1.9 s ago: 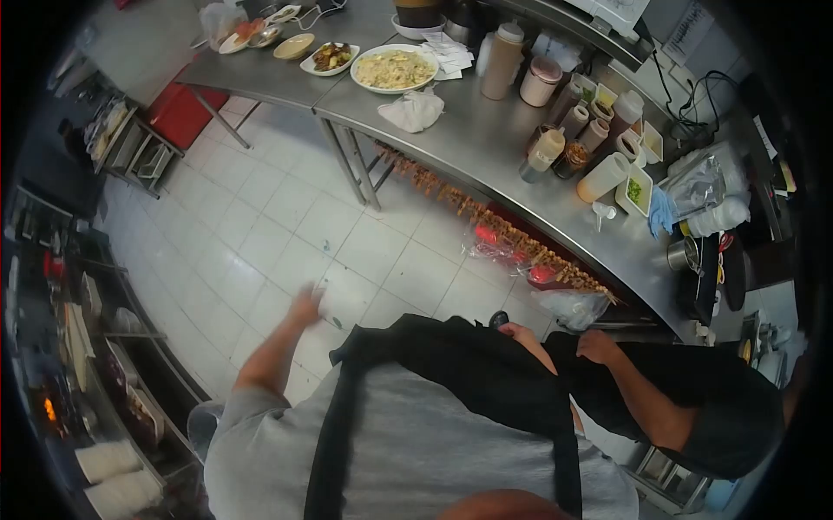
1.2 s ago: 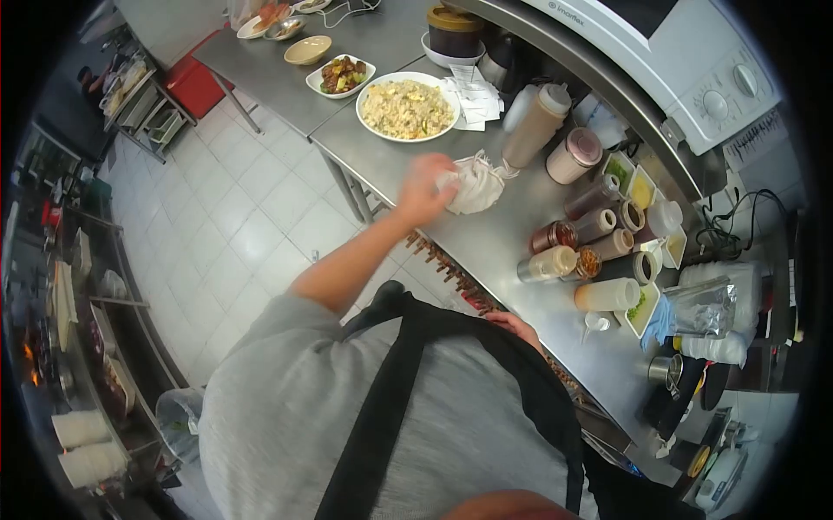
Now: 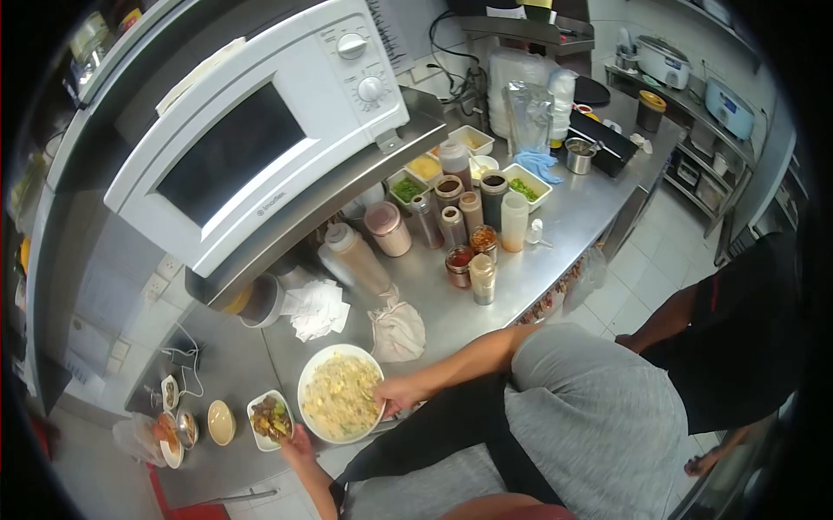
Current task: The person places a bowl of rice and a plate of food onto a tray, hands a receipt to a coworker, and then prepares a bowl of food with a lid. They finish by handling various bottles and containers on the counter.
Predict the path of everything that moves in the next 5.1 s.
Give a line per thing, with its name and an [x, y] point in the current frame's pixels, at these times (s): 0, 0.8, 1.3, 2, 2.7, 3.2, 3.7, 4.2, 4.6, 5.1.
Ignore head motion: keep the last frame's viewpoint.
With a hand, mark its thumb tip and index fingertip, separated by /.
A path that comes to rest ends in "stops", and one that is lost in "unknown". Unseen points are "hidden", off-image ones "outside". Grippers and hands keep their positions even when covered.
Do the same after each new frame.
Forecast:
white plate of fried rice: [341, 394] [441, 298] [700, 228] [717, 203] [635, 64] [585, 77] stops
square white dish of stir-fried meat: [271, 420] [292, 434] [511, 252] [665, 146] [615, 71] [578, 87] stops
left hand: [285, 433]/[288, 425] [310, 459]/[306, 448] [524, 318]/[495, 293] [660, 160]/[648, 154] [618, 80]/[615, 83] [585, 91]/[576, 94] [600, 83]/[588, 86] [667, 170]/[667, 172] [627, 259]/[625, 261] [568, 319]/[570, 311]
right hand: [374, 404]/[369, 402] [537, 311]/[497, 302] [725, 265]/[710, 250] [731, 237]/[722, 235] [655, 74]/[647, 72] [601, 78]/[592, 78] [599, 76]/[596, 82] [647, 42]/[637, 42] [671, 82]/[657, 81] [627, 235]/[614, 237]

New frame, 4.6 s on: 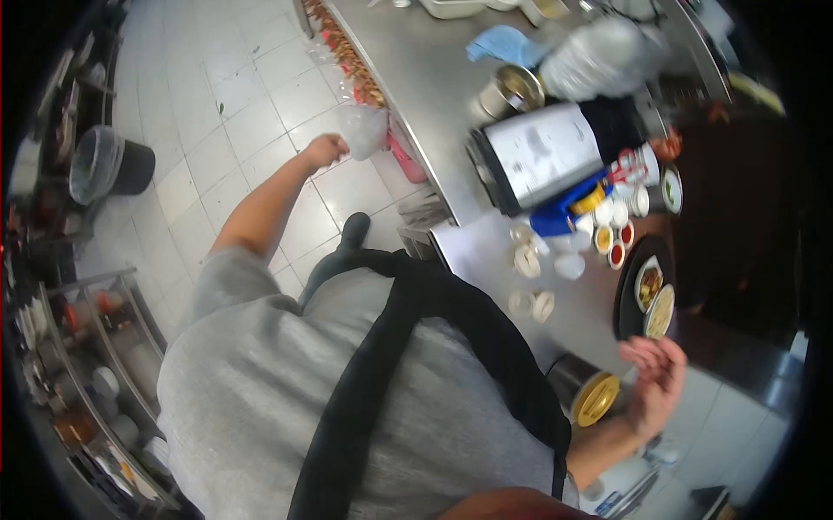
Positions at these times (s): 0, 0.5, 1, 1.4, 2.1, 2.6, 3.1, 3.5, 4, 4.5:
left hand: [344, 151]/[345, 151] [310, 68]/[318, 71] [309, 36]/[318, 37] [318, 21]/[324, 25] [294, 26]/[291, 31] [371, 80]/[367, 46] [571, 303]/[607, 253] [583, 301]/[617, 241] [513, 304]/[552, 276] [496, 424]/[517, 426]
right hand: [648, 383]/[658, 333] [342, 83]/[339, 49] [347, 74]/[339, 50] [348, 74]/[342, 54] [358, 73]/[355, 55] [392, 103]/[378, 83] [676, 337]/[682, 334] [649, 337]/[660, 336] [608, 414]/[599, 401] [577, 419]/[568, 413]

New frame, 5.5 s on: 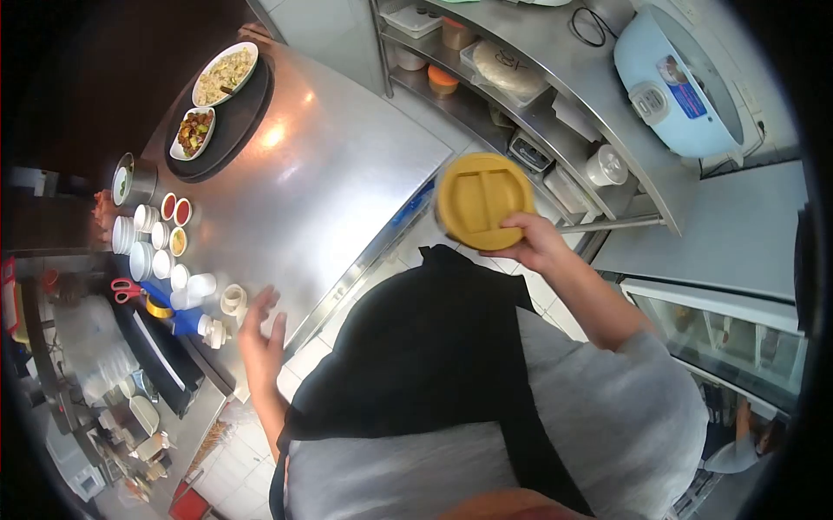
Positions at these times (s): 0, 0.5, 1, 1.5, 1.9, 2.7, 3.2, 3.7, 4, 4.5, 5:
container with yellow lid: [483, 201] [484, 144] [467, 110] [467, 98] [467, 98] hidden hidden hidden hidden hidden hidden
white paper receipt: hidden hidden hidden hidden hidden hidden hidden hidden hidden [84, 476] outside
white paper receipt: hidden hidden hidden hidden hidden hidden hidden hidden hidden [81, 477] outside
left hand: [282, 317]/[270, 289] [374, 139]/[363, 119] [377, 135]/[361, 127] [376, 136]/[361, 118] [407, 285]/[400, 263] [366, 494]/[360, 495] [325, 492]/[319, 491] [250, 512]/[242, 511] [207, 513]/[197, 511] [125, 512]/[108, 488] outside
right hand: [502, 221]/[491, 204] [494, 157]/[489, 153] [473, 115]/[469, 116] [452, 160]/[449, 169] [450, 283]/[437, 277] unknown

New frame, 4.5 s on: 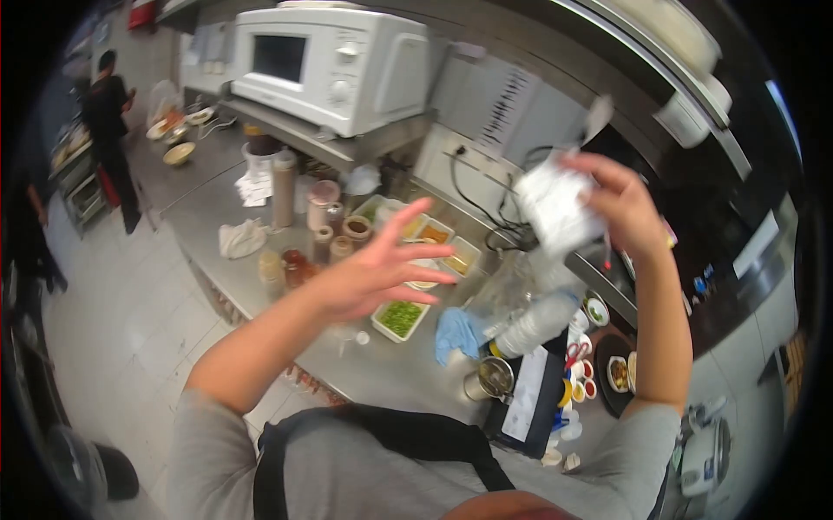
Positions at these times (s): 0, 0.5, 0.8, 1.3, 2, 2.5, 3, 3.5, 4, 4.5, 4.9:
white paper receipt: [557, 211] [190, 239] [149, 376] [205, 492] [74, 386] [36, 359] hidden hidden hidden hidden hidden
white paper receipt: [549, 188] [233, 164] outside outside hidden hidden hidden hidden hidden hidden hidden
left hand: [405, 267]/[421, 210] [174, 250]/[168, 241] [138, 388]/[135, 383] [196, 494]/[196, 494] [73, 399]/[70, 392] [33, 371]/[32, 372] unknown
right hand: [589, 203]/[567, 169] [264, 140]/[241, 140] outside outside [58, 367]/[44, 365] [37, 345]/[34, 345] unknown

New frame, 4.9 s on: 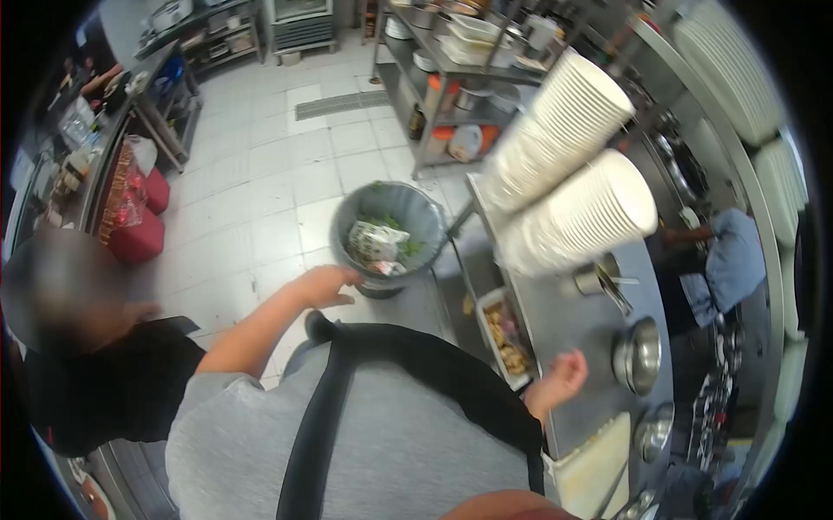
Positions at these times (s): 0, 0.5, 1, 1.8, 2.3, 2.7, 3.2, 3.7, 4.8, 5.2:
round white plate: hidden hidden hidden hidden hidden hidden hidden [371, 17] [108, 131] [67, 217]
left hand: [349, 301]/[359, 282] [260, 197]/[268, 184] [255, 132]/[255, 131] [250, 85]/[248, 88] [267, 83]/[263, 88] [284, 59]/[276, 66] [286, 60]/[274, 69] [285, 64]/[273, 72] [113, 154]/[110, 165] [75, 242]/[75, 252]
right hand: [569, 364]/[577, 359] [347, 232]/[351, 222] [332, 106]/[335, 103] [370, 26]/[373, 29] [398, 25]/[402, 31] [395, 29]/[399, 35] [391, 32]/[395, 36] [348, 39]/[350, 43] [104, 72]/[102, 75] unknown

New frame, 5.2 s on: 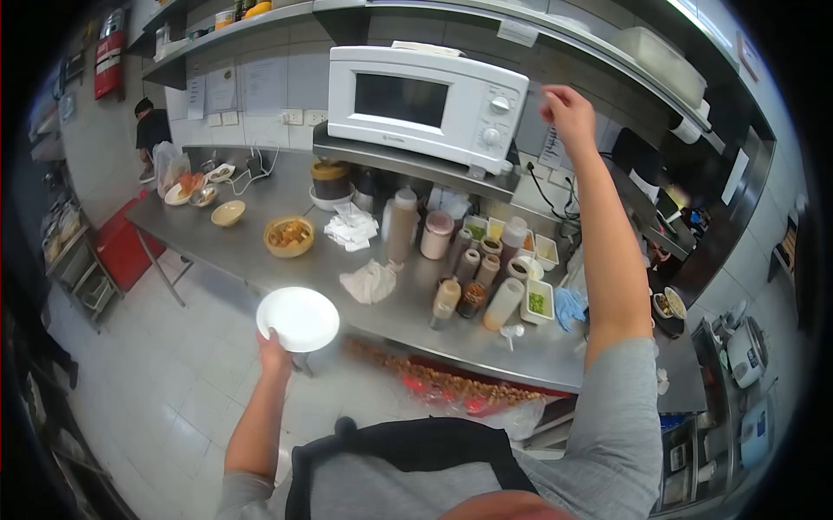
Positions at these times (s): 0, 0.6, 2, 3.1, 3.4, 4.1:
white wiping cloth: [370, 281] [370, 281] [370, 281] [373, 302] [366, 305] [399, 263]
round white plate: [298, 320] [333, 284] stops
tan clay pot of stew: [289, 235] [289, 235] [289, 234] [341, 267] stops
white paper liner: hidden [406, 45] [329, 269] hidden hidden hidden
left hand: [271, 329]/[265, 322] [310, 287]/[307, 283] [277, 245]/[268, 246] [320, 275]/[313, 267] [321, 273]/[314, 266] [230, 219]/[229, 216]
right hand: [543, 94]/[541, 93] [420, 44]/[426, 42] [329, 286]/[328, 276] [380, 291]/[378, 291] [375, 283]/[369, 289] [381, 265]/[384, 266]

